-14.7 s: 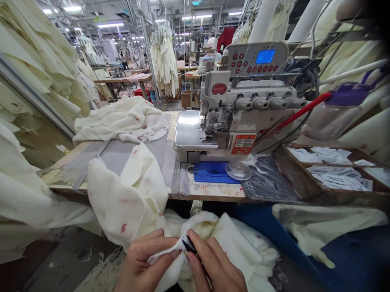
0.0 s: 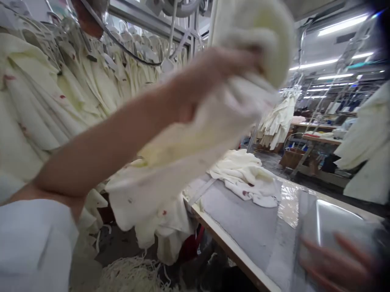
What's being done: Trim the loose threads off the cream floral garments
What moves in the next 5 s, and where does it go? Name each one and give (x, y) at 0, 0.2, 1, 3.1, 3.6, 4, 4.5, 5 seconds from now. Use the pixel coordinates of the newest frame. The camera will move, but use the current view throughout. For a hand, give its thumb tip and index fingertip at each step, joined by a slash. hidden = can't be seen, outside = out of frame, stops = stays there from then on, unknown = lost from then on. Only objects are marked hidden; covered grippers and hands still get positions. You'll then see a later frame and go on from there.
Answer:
cream floral garment: (192, 150) (216, 229) (205, 203) hidden outside outside outside outside
left hand: (266, 53)/(279, 61) (295, 154)/(276, 156) (170, 116)/(161, 117) unknown

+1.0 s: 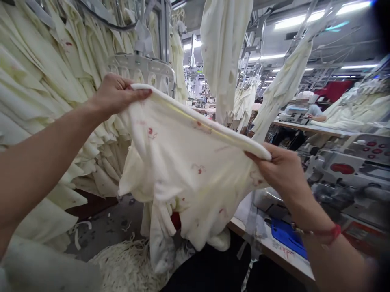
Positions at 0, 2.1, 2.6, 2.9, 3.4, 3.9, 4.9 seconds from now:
cream floral garment: (189, 170) hidden outside outside outside outside outside

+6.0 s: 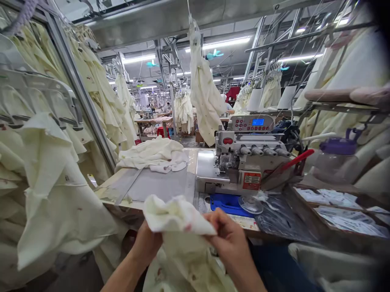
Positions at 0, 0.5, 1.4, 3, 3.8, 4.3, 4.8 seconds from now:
cream floral garment: (183, 247) (197, 256) (192, 282) hidden (210, 258) (208, 267) (208, 269)
black thread snips: hidden hidden hidden hidden (230, 241) (228, 251) (232, 257)
left hand: (167, 221)/(171, 211) (172, 210)/(174, 205) (192, 248)/(193, 268) unknown
right hand: (200, 228)/(213, 233) (214, 232)/(210, 219) (209, 241)/(199, 241) (307, 160)/(309, 160) (226, 246)/(227, 239) (224, 256)/(224, 250) (226, 259)/(233, 268)

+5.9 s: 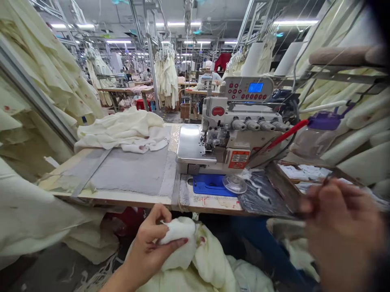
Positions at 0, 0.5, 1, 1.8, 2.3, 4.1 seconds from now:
cream floral garment: (195, 264) (184, 257) (173, 265) (174, 273) (185, 267) (181, 255)
black thread snips: hidden hidden (185, 246) (187, 250) (221, 242) hidden
left hand: (183, 238)/(175, 250) (165, 235)/(162, 247) (165, 244)/(162, 261) (165, 253)/(167, 271) (169, 244)/(162, 263) (154, 239)/(149, 217)

